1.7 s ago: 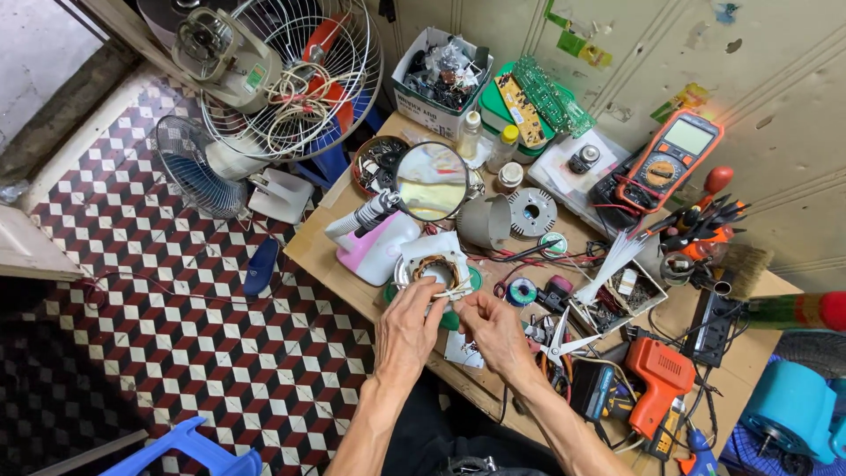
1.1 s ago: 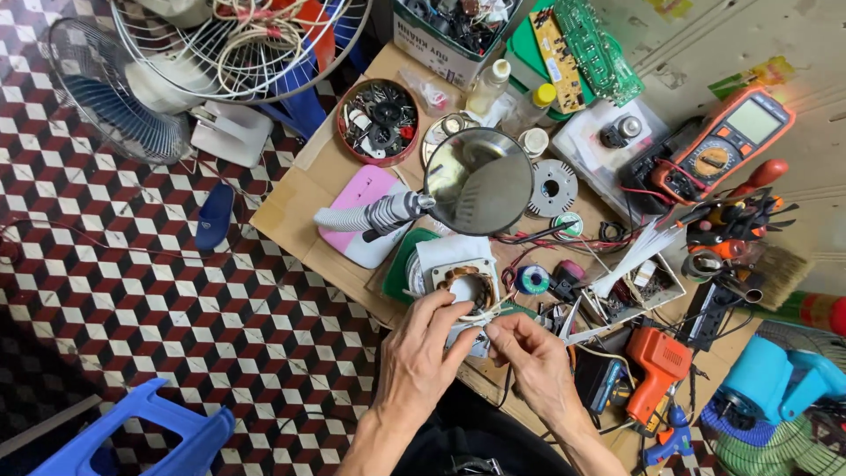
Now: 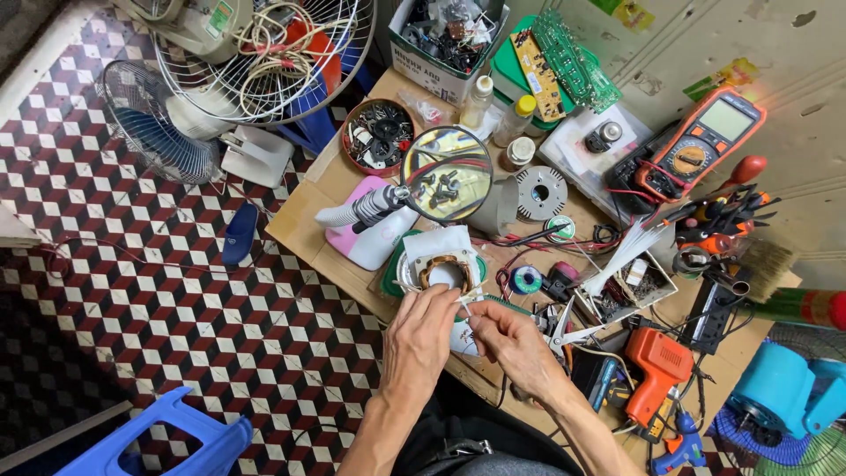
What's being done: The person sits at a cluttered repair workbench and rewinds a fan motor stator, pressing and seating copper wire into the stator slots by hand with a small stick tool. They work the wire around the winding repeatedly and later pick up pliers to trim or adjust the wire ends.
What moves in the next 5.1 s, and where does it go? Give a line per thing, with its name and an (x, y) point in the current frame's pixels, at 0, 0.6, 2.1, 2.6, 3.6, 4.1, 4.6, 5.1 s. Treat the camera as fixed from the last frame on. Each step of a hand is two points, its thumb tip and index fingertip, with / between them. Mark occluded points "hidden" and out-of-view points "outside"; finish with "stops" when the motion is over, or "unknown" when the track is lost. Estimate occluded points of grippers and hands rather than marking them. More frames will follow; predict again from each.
white zip tie: (467, 300) (463, 306) (475, 272) (465, 298) (457, 296) (453, 296) (455, 293) (459, 290)
left hand: (453, 308)/(451, 290) (450, 313)/(452, 294) (472, 297)/(465, 287) (460, 306)/(460, 292) stops
right hand: (474, 319)/(461, 321) (474, 318)/(460, 325) (487, 284)/(478, 276) (469, 305)/(460, 297) (471, 289)/(466, 285) (467, 283)/(465, 282) (466, 280)/(465, 281) (470, 275)/(469, 276)

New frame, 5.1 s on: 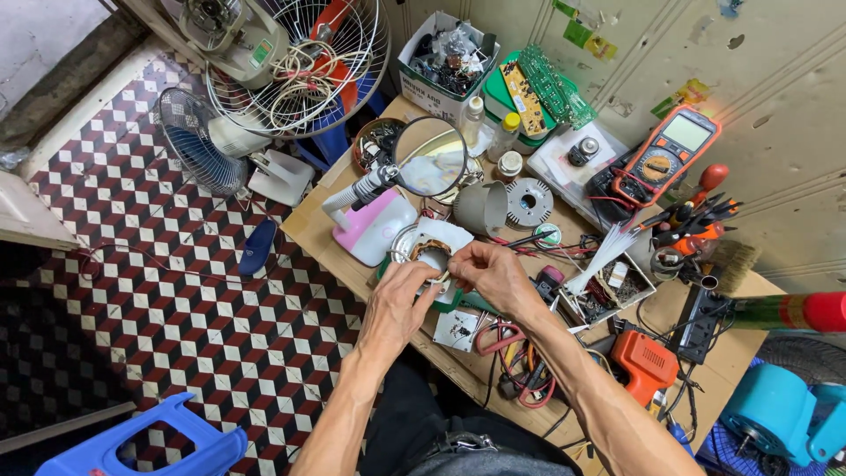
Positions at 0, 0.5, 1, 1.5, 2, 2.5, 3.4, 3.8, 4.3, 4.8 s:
white zip tie: (442, 276) (442, 276) (441, 275) (442, 276) (429, 295) (435, 333) (439, 322) (434, 318) (436, 307) (438, 314)
left hand: (436, 288)/(434, 273) (437, 285)/(435, 274) (438, 288)/(436, 269) (430, 286)/(431, 270) (417, 287)/(422, 270) (419, 284)/(425, 267) (422, 283)/(428, 267) (421, 283)/(427, 265) (403, 292)/(389, 247) (428, 292)/(412, 221)
right hand: (453, 266)/(454, 269) (454, 265)/(454, 270) (455, 262)/(454, 266) (455, 263)/(454, 266) (442, 284)/(429, 309) (435, 304)/(433, 324) (439, 294)/(433, 309) (436, 290)/(429, 304) (468, 284)/(459, 280) (452, 279)/(445, 267)

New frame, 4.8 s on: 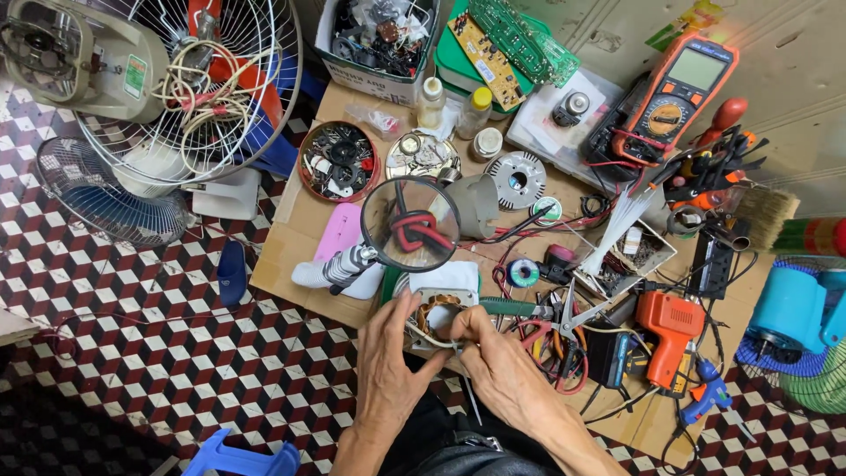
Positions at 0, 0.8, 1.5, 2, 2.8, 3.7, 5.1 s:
fan motor stator with copper windings: (440, 319) (437, 318) (437, 320) (434, 322) (440, 325) (416, 327) (442, 335)
white zip tie: (469, 393) (466, 382) (465, 380) (462, 384) (460, 354) (379, 342) hidden
left hand: (446, 356)/(405, 291) (447, 355)/(400, 290) (442, 352)/(404, 296) (440, 356)/(400, 297) (447, 354)/(416, 281) (404, 359)/(395, 344) (471, 355)/(456, 342)
right hand: (472, 347)/(460, 330) (476, 341)/(458, 317) (472, 346)/(453, 322) (465, 354)/(451, 325) (466, 365)/(448, 332) (410, 354)/(408, 338) (502, 342)/(493, 337)

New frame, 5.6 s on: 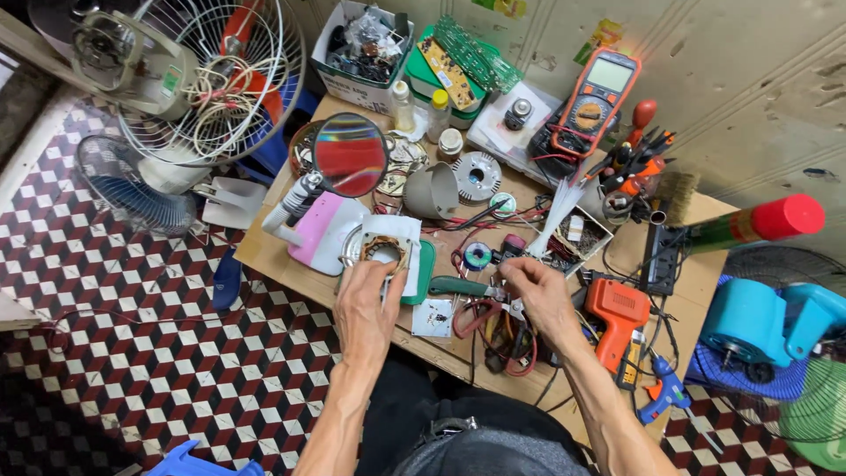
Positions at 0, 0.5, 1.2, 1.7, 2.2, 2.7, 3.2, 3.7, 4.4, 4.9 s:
bundle of white zip ties: (556, 214) (556, 214) (585, 219) (594, 230) (562, 209) (581, 211) (567, 224) stops
white zip tie: hidden (381, 293) (377, 292) (377, 292) (377, 292) (377, 292) (377, 292) (378, 282) (381, 280) (348, 255)
white zip tie: hidden hidden hidden hidden (530, 266) (447, 294) (453, 261) (461, 297) (431, 292) (433, 279)
left hand: (401, 277)/(392, 264) (404, 278)/(398, 255) (529, 282)/(525, 268) (534, 268)/(532, 255) (526, 266)/(524, 259) (438, 320)/(445, 319) (405, 315)/(390, 297) (401, 273)/(395, 258) (398, 268)/(393, 259) (380, 250)/(379, 241)
right hand: (506, 271)/(498, 273) (549, 271)/(543, 274) (562, 242)/(554, 252) (555, 253)/(542, 256) (540, 258)/(534, 246) (565, 243)/(581, 236) (468, 303)/(460, 299) (462, 331)/(457, 333) (452, 319)/(446, 323) (448, 293)/(449, 305)

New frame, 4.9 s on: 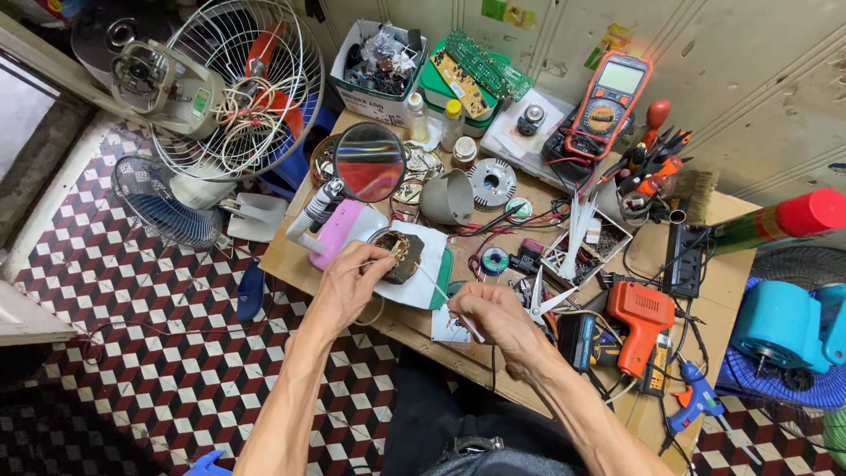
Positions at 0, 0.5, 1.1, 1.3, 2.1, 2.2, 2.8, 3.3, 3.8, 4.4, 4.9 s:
fan motor stator with copper windings: (395, 254) (392, 253) (399, 256) (400, 260) (393, 270) (392, 269) (402, 273) stops
white zip tie: (357, 268) (344, 264) (357, 264) (363, 272) (385, 306) (383, 308) (395, 321) (395, 318) (395, 325) (390, 327) (390, 333)
white zip tie: (440, 291) (418, 281) (420, 280) (426, 288) (431, 313) (432, 314) (438, 303) (426, 296) (430, 303) (424, 301) (424, 299)
left hand: (389, 263)/(388, 255) (381, 262)/(382, 256) (395, 268)/(391, 257) (406, 283)/(399, 262) (374, 274)/(378, 271) (378, 272)/(383, 269) (396, 277)/(398, 281) (401, 276)/(403, 268) (409, 298)/(415, 291) stops
right hand: (455, 305)/(456, 317) (429, 290)/(444, 304) (437, 295)/(445, 310) (447, 304)/(448, 317) (445, 323)/(441, 324) (442, 323)/(438, 324) (445, 316)/(442, 318) (452, 314)/(445, 306) (452, 318)/(447, 310) (446, 314)/(441, 309) (436, 313)/(433, 310)

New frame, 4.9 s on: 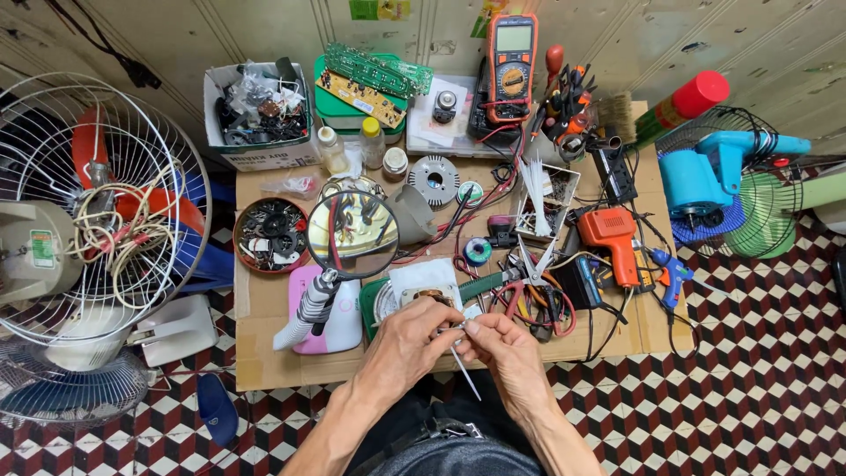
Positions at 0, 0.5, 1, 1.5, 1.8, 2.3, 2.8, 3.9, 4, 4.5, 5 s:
fan motor stator with copper windings: (427, 309) (423, 310) (424, 307) (414, 316) stops
white zip tie: (467, 376) (460, 371) (454, 364) (442, 358) (434, 345) hidden hidden hidden hidden hidden hidden
white zip tie: (464, 323) (466, 323) (482, 320) (457, 328) (448, 327) stops
left hand: (458, 335)/(455, 322) (456, 334)/(457, 321) (447, 332)/(448, 319) (440, 406)/(436, 388) (462, 363)/(439, 335) (463, 344)/(425, 323) (444, 339)/(429, 335) stops
right hand: (475, 327)/(469, 326) (475, 328)/(468, 333) (511, 317)/(504, 323) (464, 336)/(462, 315) (456, 337)/(453, 333) (456, 324)/(454, 335) stops

